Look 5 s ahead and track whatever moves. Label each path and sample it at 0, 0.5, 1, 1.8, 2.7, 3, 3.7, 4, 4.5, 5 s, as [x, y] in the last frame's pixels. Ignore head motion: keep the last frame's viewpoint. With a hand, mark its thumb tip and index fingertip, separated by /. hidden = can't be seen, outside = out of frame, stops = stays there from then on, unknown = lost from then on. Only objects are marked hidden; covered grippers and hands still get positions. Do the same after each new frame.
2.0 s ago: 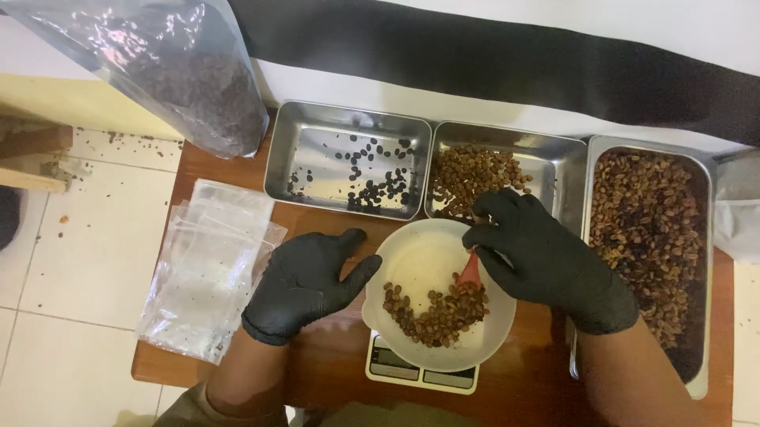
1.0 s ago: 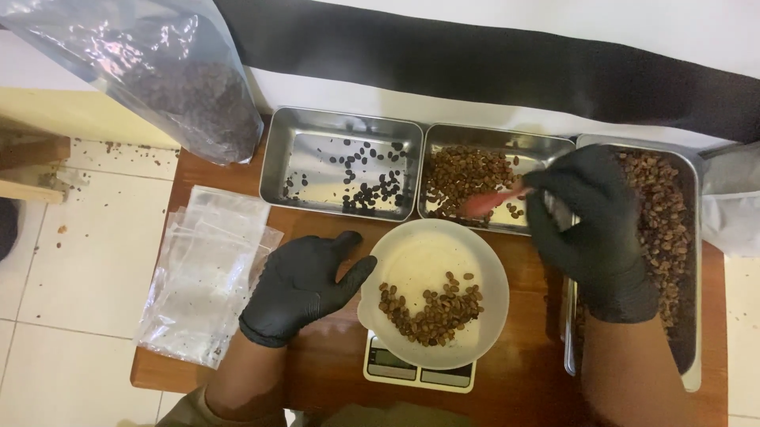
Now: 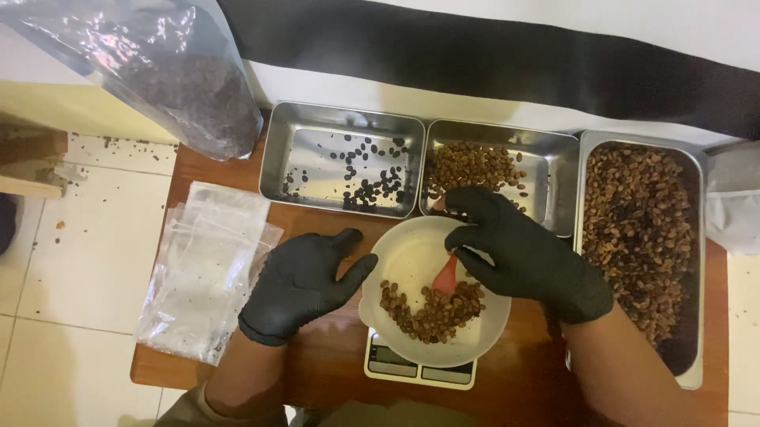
small red plastic spoon: [446, 276] [429, 269] [439, 298] [509, 192] [439, 247] [399, 263] [421, 283] [469, 234] [518, 155] [450, 228]
right hand: [458, 253]/[446, 248] [439, 250]/[441, 232] [442, 271]/[437, 278] [552, 177]/[537, 174] [485, 247]/[470, 231] [445, 259]/[426, 251] [436, 263]/[440, 262] [506, 210]/[495, 199] [553, 161]/[549, 159] [483, 216]/[480, 209]

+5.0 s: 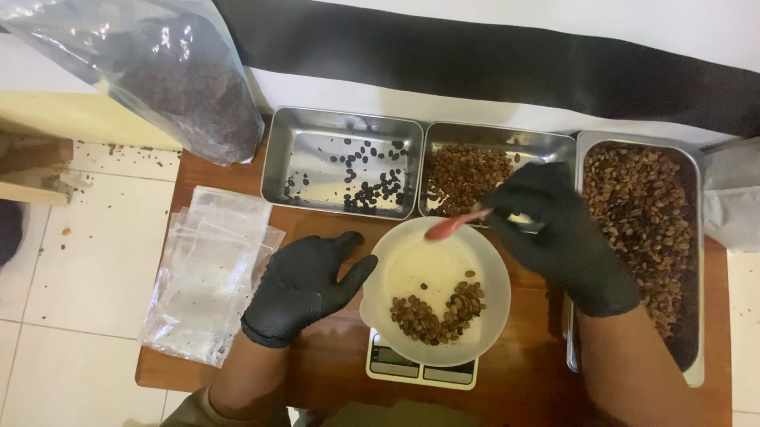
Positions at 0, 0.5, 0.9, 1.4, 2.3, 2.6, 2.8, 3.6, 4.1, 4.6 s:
small red plastic spoon: [449, 227] [425, 283] [418, 297] [446, 258] [448, 250] [446, 252] [447, 251] [481, 184] [437, 252] [444, 331]
left hand: [368, 262]/[357, 237] [375, 260]/[361, 243] [374, 263]/[360, 243] [374, 261]/[361, 245] [372, 261]/[360, 241] [374, 261]/[361, 245] [373, 262]/[362, 247] [371, 261]/[349, 261] [370, 262]/[356, 254] [374, 260]/[361, 247]
right hand: [481, 214]/[477, 208] [445, 261]/[455, 262] [435, 273]/[439, 276] [471, 229]/[470, 236] [478, 218]/[469, 218] [476, 219]/[468, 224] [477, 221]/[470, 223] [525, 179]/[521, 177] [464, 232]/[454, 234] [455, 310]/[447, 314]

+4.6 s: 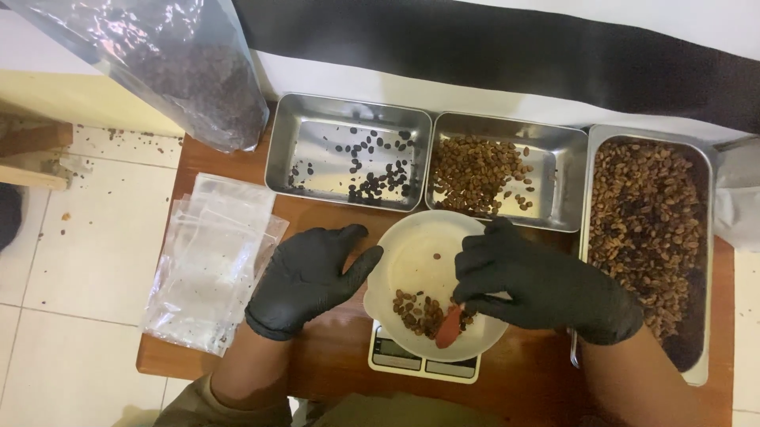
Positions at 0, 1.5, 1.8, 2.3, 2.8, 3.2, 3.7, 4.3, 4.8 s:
small red plastic spoon: [450, 325] [465, 300] [480, 305] [479, 269] [461, 222] [452, 218] [439, 226] [443, 231] [536, 140]
left hand: [380, 252]/[366, 239] [376, 253]/[359, 251] [377, 253]/[358, 251] [377, 252]/[351, 259] [377, 254]/[361, 246] [377, 255]/[360, 250] [381, 256]/[369, 241] [381, 255]/[367, 239] [378, 256]/[363, 249]
right hand: [462, 304]/[453, 308] [480, 286]/[472, 283] [492, 287]/[483, 287] [495, 253]/[494, 253] [485, 228]/[487, 226] [496, 211]/[491, 229] [459, 224]/[467, 219] [477, 217]/[465, 214] [564, 141]/[569, 140]

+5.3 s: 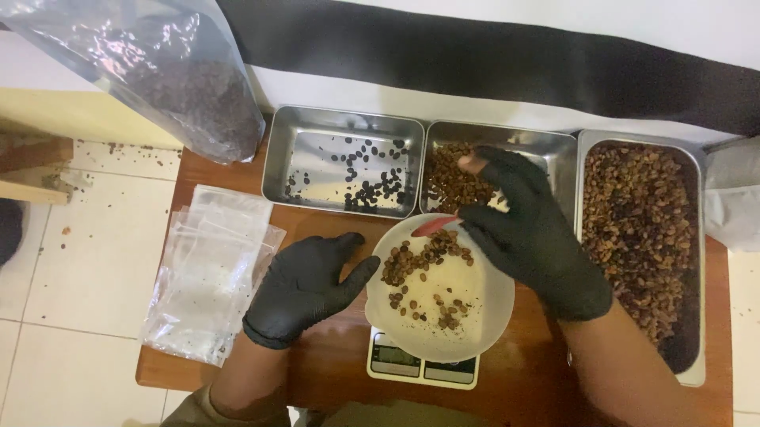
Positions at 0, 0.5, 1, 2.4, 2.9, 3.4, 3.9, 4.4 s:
small red plastic spoon: [436, 225] [428, 243] [418, 274] [436, 231] [422, 241] [420, 243] [421, 248] [426, 199]
right hand: [460, 216]/[467, 214] [449, 229]/[457, 230] [436, 254]/[429, 254] [464, 221]/[472, 216] [447, 232]/[450, 226] [437, 235]/[447, 232] [444, 236]/[444, 233] [460, 198]/[463, 188]

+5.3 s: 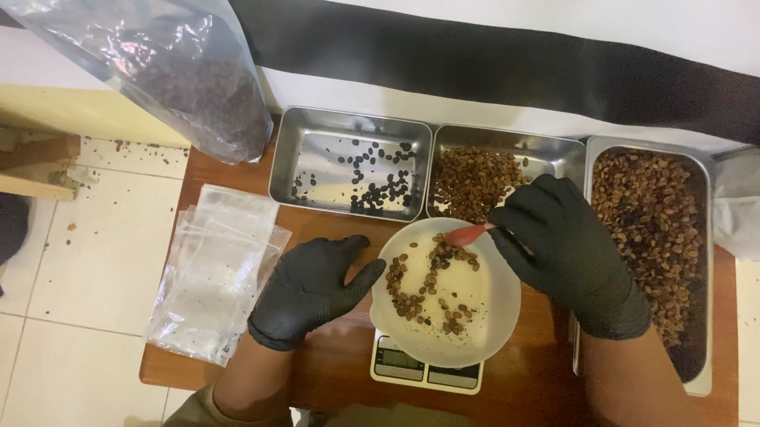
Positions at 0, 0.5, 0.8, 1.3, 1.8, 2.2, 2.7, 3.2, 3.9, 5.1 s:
small red plastic spoon: [467, 235] [460, 229] [468, 241] [476, 239] [470, 288] [460, 296] [466, 322] [478, 288] [467, 325] [557, 190]
left hand: [381, 262]/[367, 245] [382, 266]/[369, 251] [381, 265]/[368, 249] [380, 268]/[367, 252] [380, 267]/[358, 270] [381, 267]/[367, 249] [379, 267]/[355, 273] [380, 267]/[362, 263] [380, 268]/[364, 261] [371, 259]/[359, 270]
right hand: [492, 230]/[495, 223] [487, 234]/[490, 233] [489, 239]/[494, 242] [519, 243]/[500, 235] [514, 298]/[509, 284] [502, 285]/[492, 279] [498, 302]/[490, 295] [515, 278]/[513, 267] [496, 305]/[491, 295] [593, 220]/[593, 220]

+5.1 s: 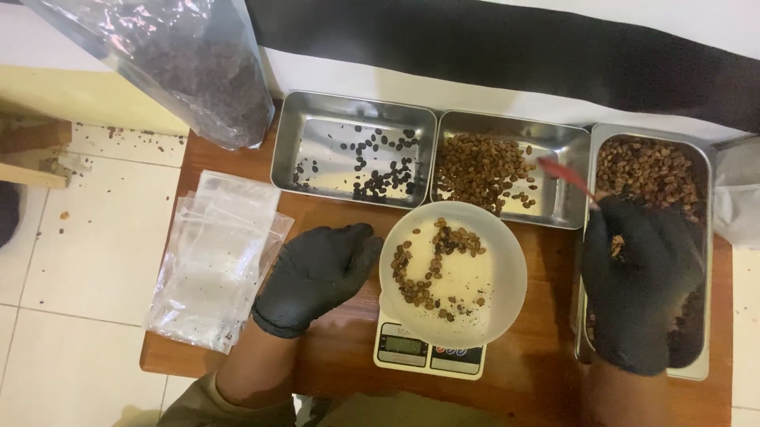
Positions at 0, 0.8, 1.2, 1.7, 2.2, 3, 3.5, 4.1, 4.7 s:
small red plastic spoon: [565, 176] [452, 265] [441, 291] [447, 294] [516, 249] [494, 260] [437, 240] [419, 246] [418, 269]
left hand: [377, 245]/[364, 256] [387, 257]/[367, 248] [386, 257]/[364, 254] [388, 255]/[360, 261] [391, 259]/[370, 247] [393, 260]/[373, 235] [387, 257]/[363, 257] [391, 258]/[373, 238] [391, 262]/[371, 238]
right hand: [601, 206]/[601, 205] [494, 283]/[491, 278] [478, 307]/[474, 303] [491, 301]/[485, 298] [563, 259]/[559, 263] [545, 264]/[545, 259] [476, 250]/[470, 243] [462, 240]/[449, 237] [439, 242]/[438, 248]

